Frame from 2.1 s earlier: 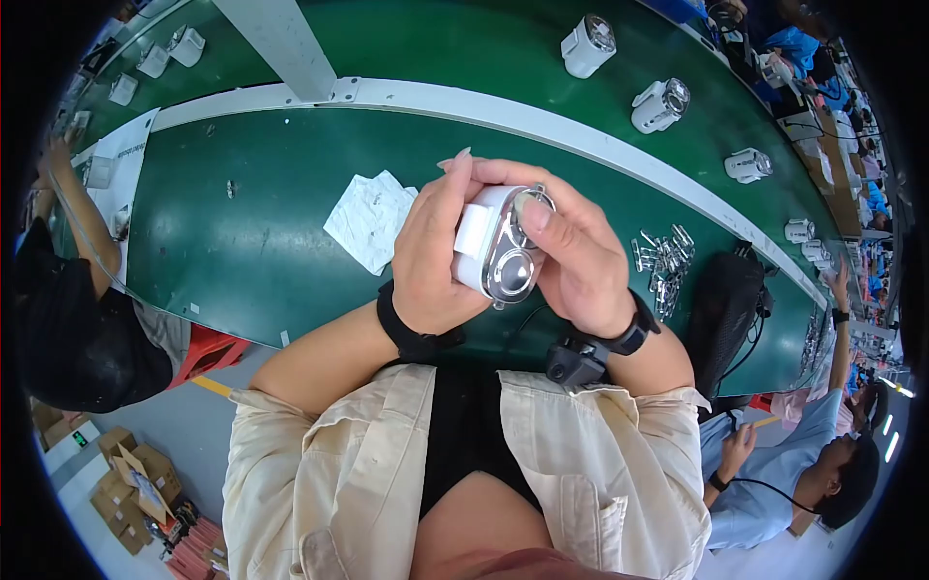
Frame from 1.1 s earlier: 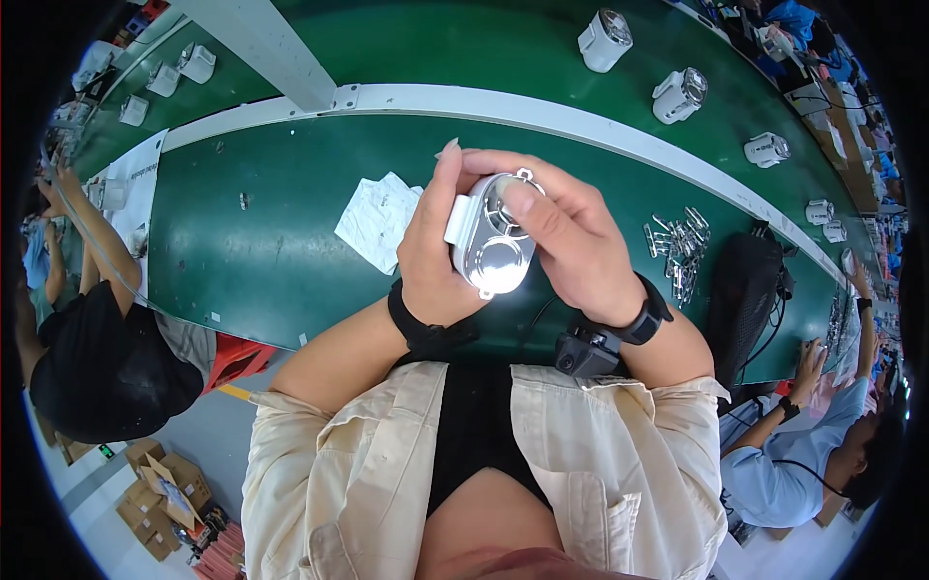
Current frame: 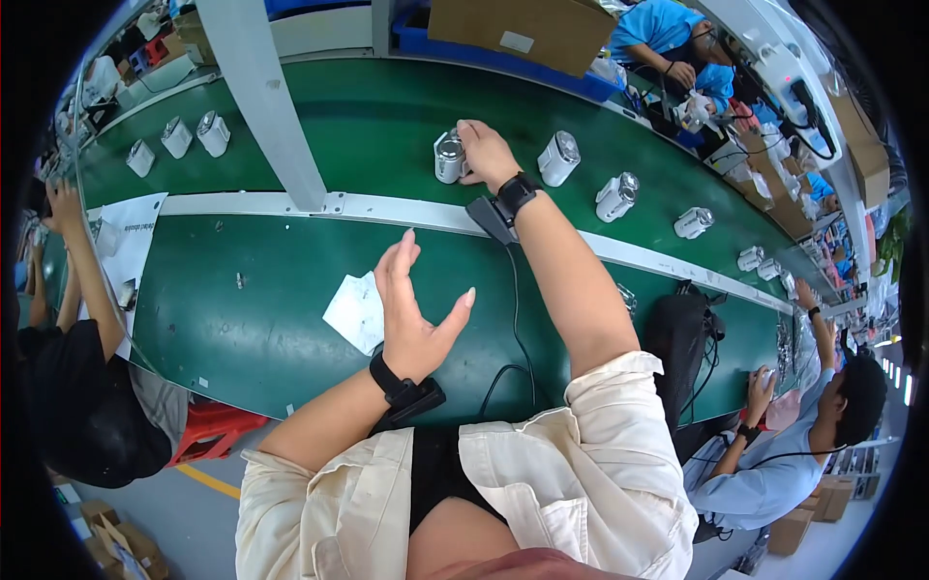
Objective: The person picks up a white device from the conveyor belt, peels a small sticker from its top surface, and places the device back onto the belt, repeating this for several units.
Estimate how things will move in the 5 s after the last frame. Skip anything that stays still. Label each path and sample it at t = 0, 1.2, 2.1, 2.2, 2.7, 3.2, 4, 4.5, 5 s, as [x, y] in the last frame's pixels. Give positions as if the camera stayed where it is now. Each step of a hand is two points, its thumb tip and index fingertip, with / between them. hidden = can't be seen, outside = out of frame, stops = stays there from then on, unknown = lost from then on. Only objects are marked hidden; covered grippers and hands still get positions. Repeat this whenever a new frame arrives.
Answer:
white device with chrome top: [450, 157] [517, 173] stops
white device with chrome top: [557, 158] [451, 281] [450, 284] [450, 282] [457, 279] [469, 260] [436, 283] [434, 280] [432, 275]
left hand: [464, 297]/[408, 233] [470, 333]/[472, 267] [473, 333]/[431, 255] [472, 333]/[427, 254] [481, 343]/[447, 255] [478, 326]/[407, 222] [456, 295]/[428, 240] [452, 288]/[424, 240] [453, 288]/[424, 238]
right hand: [460, 125]/[450, 132] [520, 292]/[518, 264] [497, 264]/[503, 270] [492, 261]/[496, 260] [507, 248]/[456, 242] [506, 235]/[456, 234] [482, 278]/[476, 259] [478, 276]/[474, 256] [473, 276]/[470, 258]

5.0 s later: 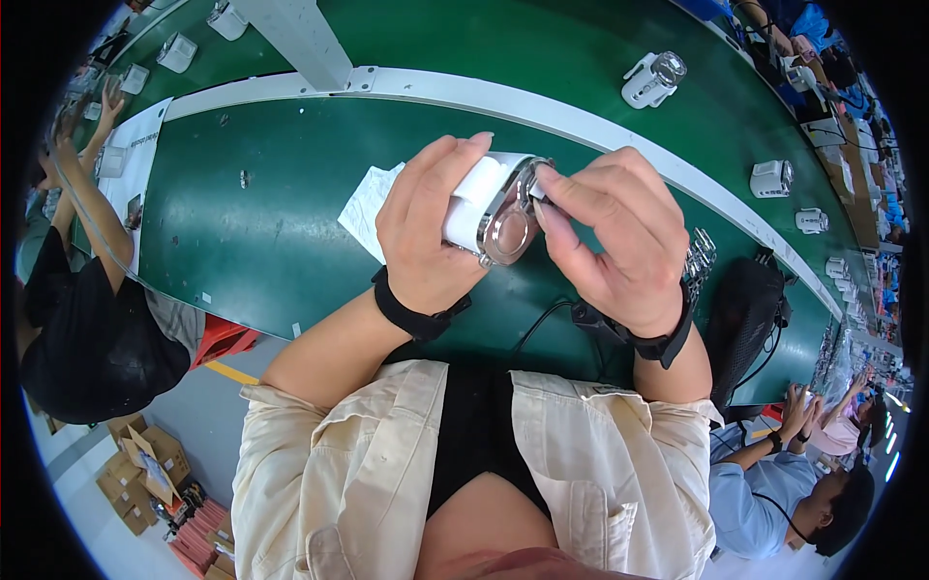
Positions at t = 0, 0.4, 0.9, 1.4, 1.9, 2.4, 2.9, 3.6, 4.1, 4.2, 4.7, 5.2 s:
white device with chrome top: [493, 206] [491, 202] [489, 199] [487, 198] [489, 211] [494, 228] [494, 233] [478, 203] [484, 201] [484, 202] [480, 194] [490, 215]
left hand: [518, 209]/[487, 139] [512, 202]/[476, 133] [510, 200]/[476, 132] [505, 193]/[477, 134] [526, 236]/[479, 144] [524, 234]/[481, 153] [521, 241]/[468, 155] [508, 204]/[453, 128] [511, 198]/[458, 130] [509, 196]/[460, 131] [513, 197]/[456, 131] [533, 235]/[478, 145]
right hand: [552, 204]/[554, 182] [553, 203]/[557, 163] [552, 191]/[560, 145] [547, 198]/[554, 141] [547, 181]/[532, 120] [545, 198]/[470, 167] [558, 205]/[467, 146] [547, 204]/[554, 175] [540, 207]/[558, 183] [543, 205]/[559, 180] [539, 211]/[544, 184] [545, 174]/[504, 132]

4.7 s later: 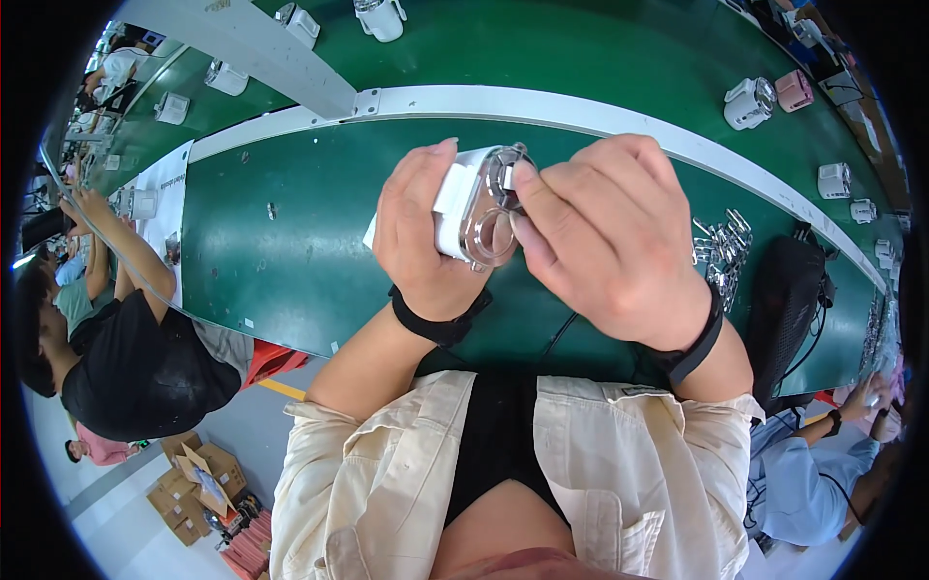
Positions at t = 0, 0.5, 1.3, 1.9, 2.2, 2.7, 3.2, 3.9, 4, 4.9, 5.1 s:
white device with chrome top: [480, 206] [494, 226] [497, 229] [510, 259] [508, 267] [505, 259] [515, 226] [653, 54] [649, 55] [629, 51] [629, 51]
white device with chrome top: [379, 16] [379, 16] [379, 16] [379, 16] [379, 16] [379, 16] [379, 16] [379, 16] [379, 16] [514, 205] [529, 231]
left hand: [519, 203]/[449, 147] [547, 239]/[472, 157] [534, 229]/[471, 161] [540, 258]/[476, 189] [541, 262]/[474, 198] [545, 263]/[483, 190] [557, 241]/[494, 156] [577, 226]/[491, 130] [576, 222]/[491, 128] [573, 245]/[502, 129] [544, 225]/[504, 146]
right hand: [543, 216]/[538, 188] [538, 177]/[495, 140] [534, 190]/[477, 154] [522, 280]/[463, 165] [525, 284]/[464, 165] [527, 265]/[463, 161] [535, 205]/[484, 151] [660, 14]/[657, 25] [646, 4]/[658, 12] [589, 218]/[558, 130] [593, 219]/[601, 173]

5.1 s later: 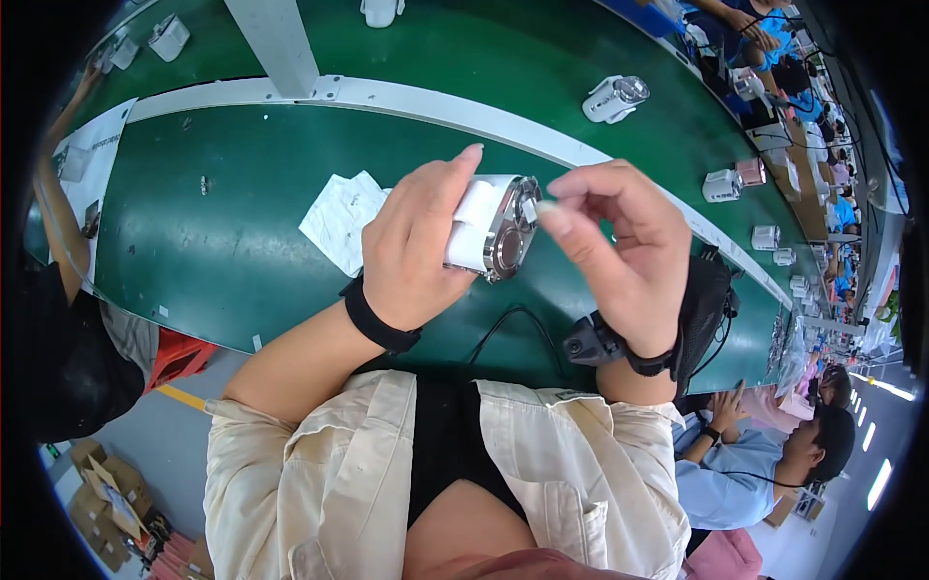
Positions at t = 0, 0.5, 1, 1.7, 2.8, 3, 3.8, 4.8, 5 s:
white device with chrome top: [491, 225] [481, 227] [472, 226] [463, 216] [449, 213] [440, 210] [438, 202] [452, 203] [447, 198]
left hand: [488, 226]/[479, 146] [491, 226]/[459, 142] [483, 220]/[456, 141] [479, 212]/[459, 142] [480, 219]/[446, 144] [478, 218]/[440, 140] [472, 205]/[429, 137] [466, 194]/[460, 144] [478, 214]/[454, 140]
right hand: [547, 221]/[560, 182] [539, 197]/[532, 192] [536, 209]/[534, 194] [524, 229]/[525, 189] [511, 168]/[447, 133] [508, 178]/[482, 126] [505, 197]/[517, 162] [523, 218]/[529, 186] [525, 186]/[517, 141]

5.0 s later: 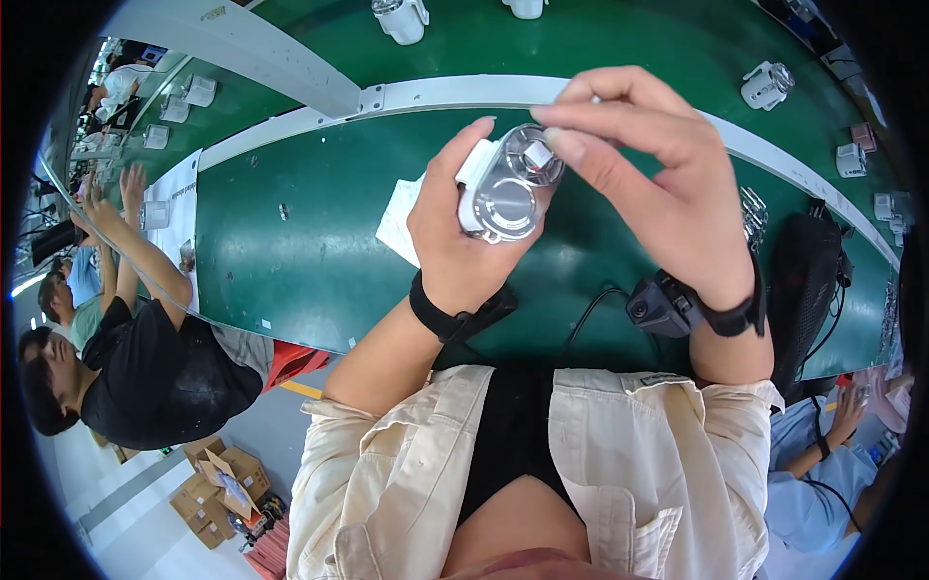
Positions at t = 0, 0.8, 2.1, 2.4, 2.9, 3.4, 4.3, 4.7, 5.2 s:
white device with chrome top: [509, 183] [517, 212] [522, 227] [531, 220] [526, 215] [539, 230] [520, 250] [517, 250] [529, 233]
left hand: [540, 195]/[486, 124] [558, 223]/[498, 145] [552, 225]/[493, 167] [560, 225]/[507, 168] [562, 224]/[506, 161] [570, 234]/[516, 176] [569, 241]/[485, 207] [572, 246]/[484, 207] [563, 241]/[492, 187]
right hand: [570, 159]/[548, 109] [548, 165]/[483, 151] [539, 189]/[482, 159] [544, 179]/[492, 164] [558, 159]/[496, 147] [549, 207]/[498, 163] [545, 238]/[484, 175] [542, 247]/[482, 175] [542, 203]/[487, 174]

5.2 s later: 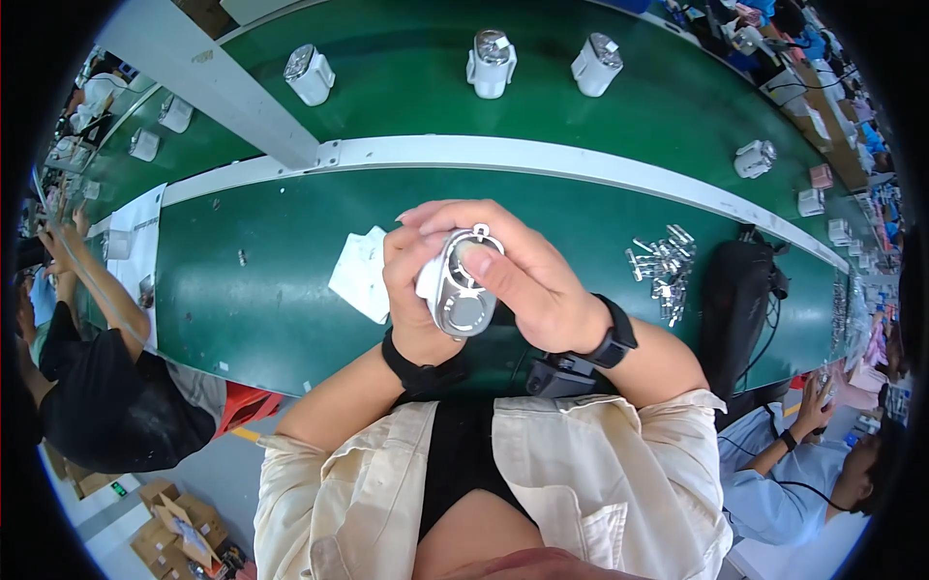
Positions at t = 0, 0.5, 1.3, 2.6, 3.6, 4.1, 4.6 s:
white device with chrome top: [462, 281] [637, 110] [648, 128] stops
white device with chrome top: [597, 65] [597, 65] [602, 87] [473, 263] [466, 286] [464, 289] [461, 281]
left hand: [495, 287]/[430, 242] [506, 266]/[424, 193] [510, 271]/[436, 189] [491, 276]/[449, 207] [495, 303]/[444, 225] stops
right hand: [471, 256]/[426, 231] [659, 85]/[642, 84] [630, 77]/[640, 66] [516, 234]/[529, 237] [497, 263]/[444, 228] [497, 250]/[438, 227] [499, 251]/[438, 224]

